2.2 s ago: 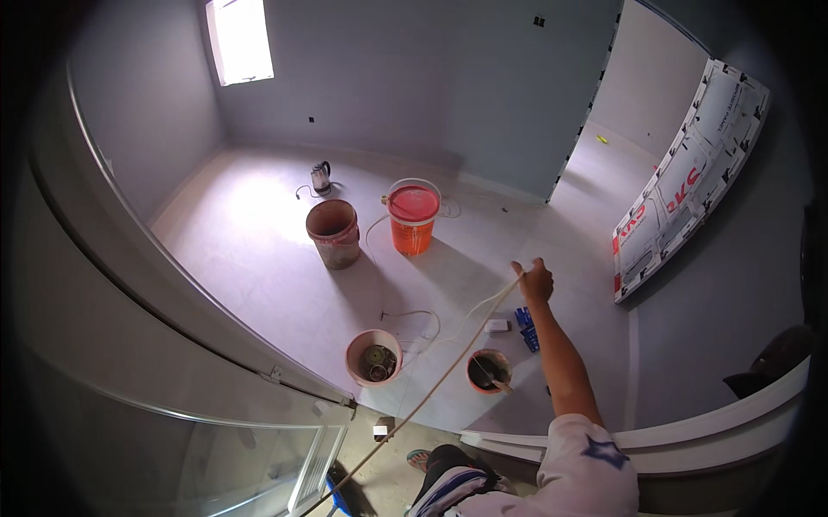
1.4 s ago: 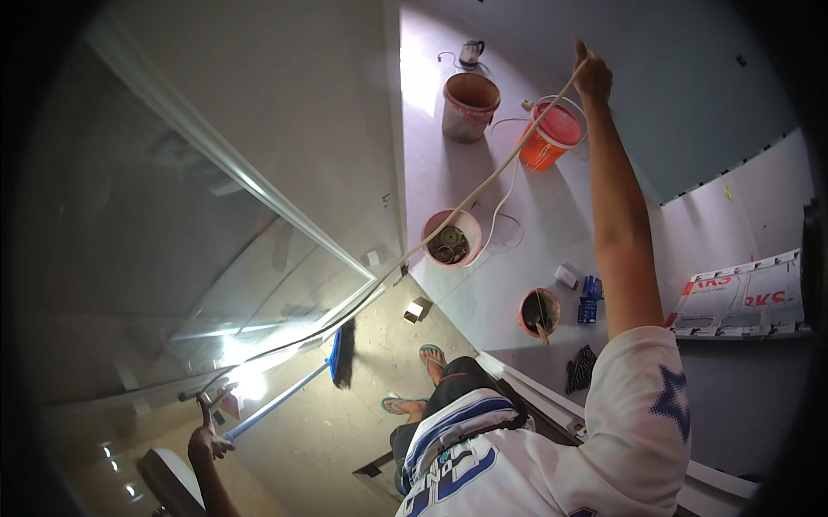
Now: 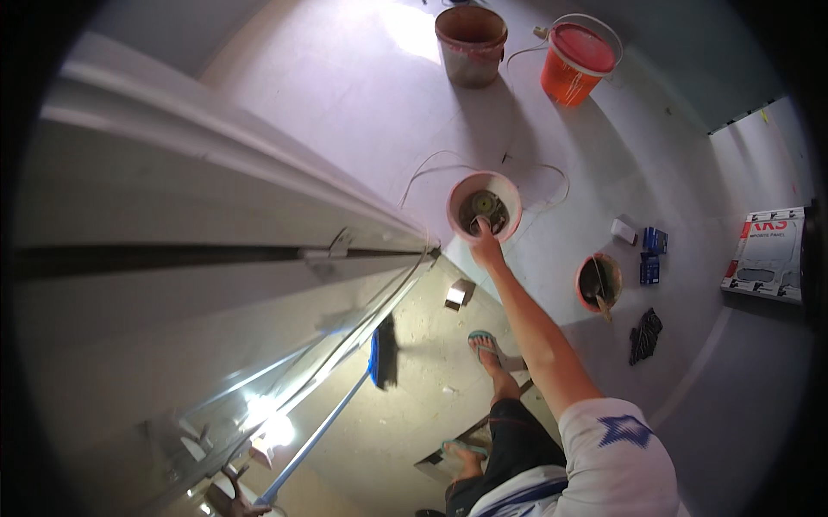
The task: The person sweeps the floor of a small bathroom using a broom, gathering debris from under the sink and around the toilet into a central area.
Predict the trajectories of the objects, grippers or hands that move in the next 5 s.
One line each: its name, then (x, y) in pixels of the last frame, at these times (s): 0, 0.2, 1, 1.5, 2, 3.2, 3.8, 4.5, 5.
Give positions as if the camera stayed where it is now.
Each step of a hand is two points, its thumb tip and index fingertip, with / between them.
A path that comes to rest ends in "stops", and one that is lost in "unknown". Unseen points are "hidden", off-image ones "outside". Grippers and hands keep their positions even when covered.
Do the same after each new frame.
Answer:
blue broom with black bristles: (339, 411) (334, 416) (308, 470) (352, 449) (365, 422) (430, 424) (445, 396) (446, 394) (423, 414)
white power cord with lamp: (408, 275) (340, 306) stops
small white cardboard box: (457, 296) (457, 296) (457, 296) (457, 296) (461, 301) (547, 245) stops
white door with frosted glass: (259, 349) (244, 346) (213, 340) (324, 358) stops
left hand: (267, 509)/(254, 508) (269, 507)/(254, 506) (269, 509)/(234, 477) outside outside outside (363, 499)/(358, 498) (357, 506)/(355, 510) (335, 512)/(335, 510)
right hand: (474, 245)/(480, 218) (504, 361)/(513, 345) (491, 390)/(498, 376) (459, 361)/(463, 351) (461, 318)/(465, 311) (410, 433)/(410, 440) (439, 390)/(448, 390) (434, 392)/(446, 389) (416, 413)/(428, 413)

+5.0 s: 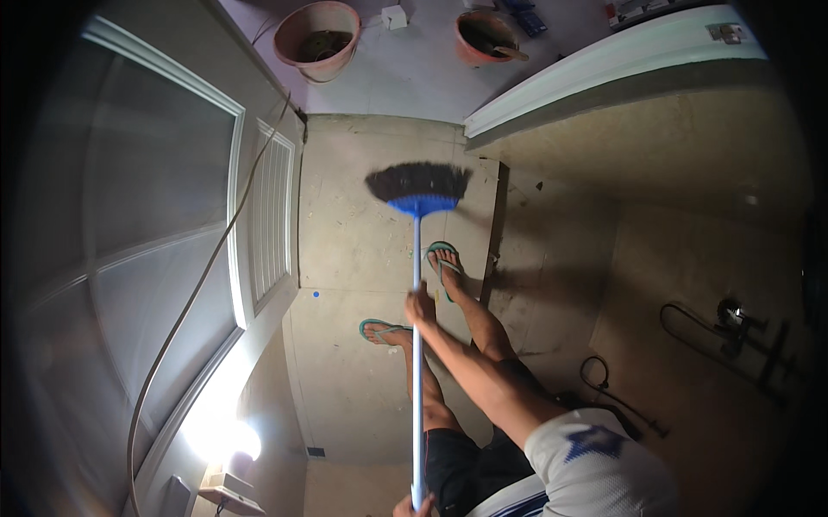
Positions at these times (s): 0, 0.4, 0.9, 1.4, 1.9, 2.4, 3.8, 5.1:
blue broom with black bristles: (417, 278) (440, 281) (475, 298) (406, 340) (392, 291) (375, 300) (399, 336) (369, 375)
left hand: (435, 501)/(434, 498) (433, 502)/(429, 499) (435, 504)/(432, 510) outside (466, 482)/(464, 484) (490, 468)/(486, 468) outside outside
right hand: (411, 293)/(424, 284) (431, 299)/(438, 292) (439, 307)/(453, 299) (410, 360)/(420, 351) (391, 312)/(398, 292) (390, 306)/(396, 280) (401, 361)/(413, 342) (370, 392)/(378, 371)

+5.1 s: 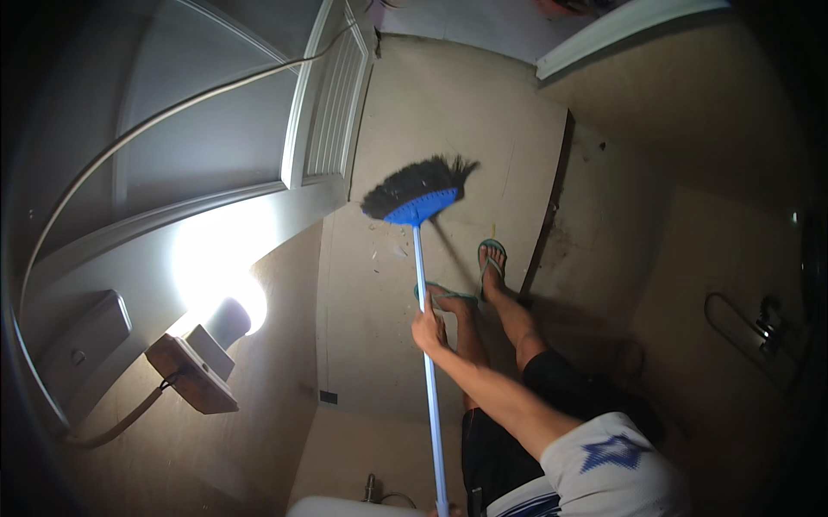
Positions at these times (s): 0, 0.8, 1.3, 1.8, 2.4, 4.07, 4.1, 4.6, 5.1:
blue broom with black bristles: (422, 284) (427, 294) (462, 229) (465, 311) (418, 357) (416, 410) (421, 402) (426, 403) (472, 375)
left hand: (456, 500)/(452, 495) (527, 501)/(525, 494) (482, 471)/(476, 460) outside outside (556, 431)/(558, 420) (555, 426)/(559, 415) (579, 431)/(581, 421) (607, 377)/(607, 363)
right hand: (417, 310)/(430, 287) (433, 326)/(438, 298) (454, 248)/(469, 225) (455, 340)/(474, 320) (406, 378)/(428, 360) (460, 407)/(450, 394) (466, 398)/(457, 386) (467, 383)/(458, 375) (465, 346)/(455, 339)

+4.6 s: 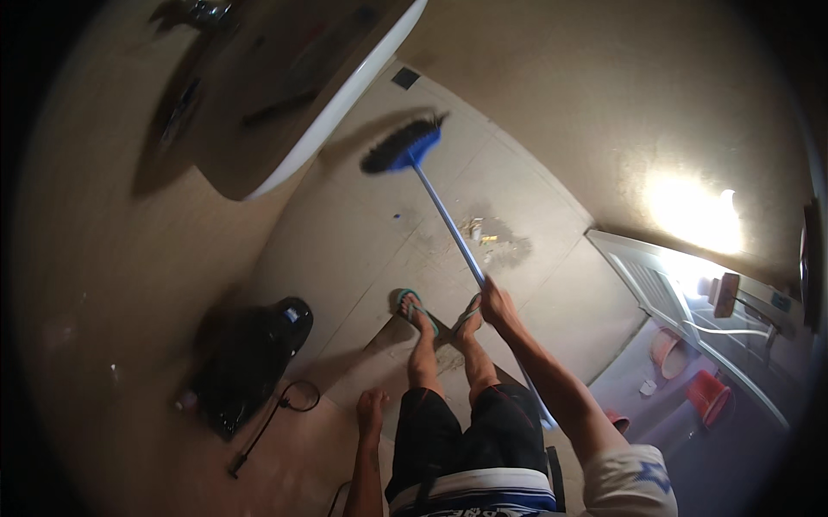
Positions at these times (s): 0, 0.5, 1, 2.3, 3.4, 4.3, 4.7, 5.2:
blue broom with black bristles: (453, 226) (446, 275) (444, 213) (521, 293) (502, 262) (479, 280) (535, 285) (536, 326)
left hand: (379, 392)/(379, 389) (441, 417)/(444, 413) (425, 449)/(433, 435) (518, 447)/(514, 437) (427, 429)/(428, 429) (410, 414)/(410, 415) (414, 407)/(414, 407) (395, 390)/(391, 388)
right hand: (480, 289)/(481, 278) (505, 295)/(506, 284) (487, 253)/(487, 245) (549, 334)/(554, 338) (565, 303)/(571, 297) (522, 317)/(530, 313) (579, 346)/(587, 346) (539, 375)/(538, 382)

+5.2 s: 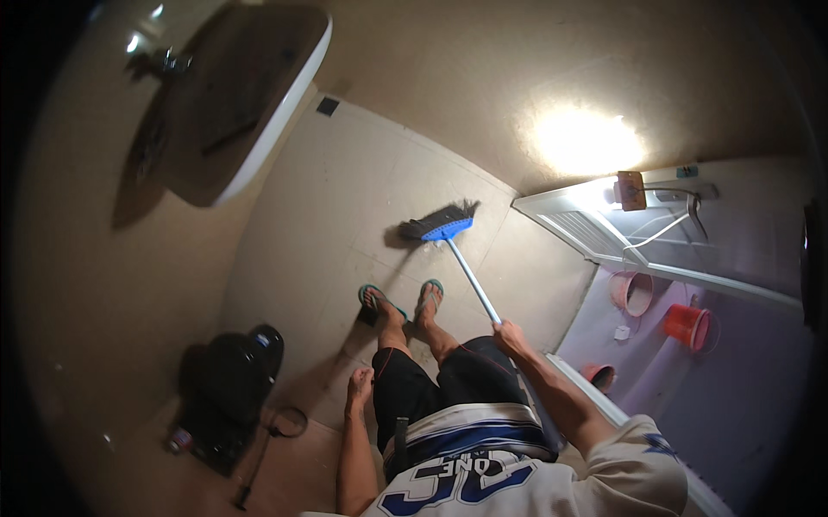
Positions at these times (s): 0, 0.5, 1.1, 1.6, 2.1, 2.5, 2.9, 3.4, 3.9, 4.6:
blue broom with black bristles: (471, 278) (461, 290) (504, 321) (430, 256) (451, 279) (397, 227) (438, 240) (448, 237) (466, 269) (490, 385)
white door with frosted glass: (660, 233) (660, 233) (660, 233) (660, 233) (660, 233) (660, 233) (660, 233) (660, 233) (660, 233) (693, 232)
left hand: (360, 369)/(358, 371) (343, 323)/(338, 324) (421, 426)/(402, 435) (299, 289)/(289, 282) (295, 308)/(297, 291) (241, 235)/(245, 217) (306, 298)/(307, 288) (338, 362)/(334, 358) (379, 243)/(380, 216) (791, 213)/(779, 153)
right hand: (487, 321)/(490, 330) (436, 315)/(436, 319) (465, 351)/(455, 345) (392, 256)/(413, 263) (413, 278)/(435, 287) (354, 228)/(373, 240) (404, 248)/(424, 250) (402, 255)/(421, 250) (428, 283)/(427, 284) (468, 399)/(465, 406)

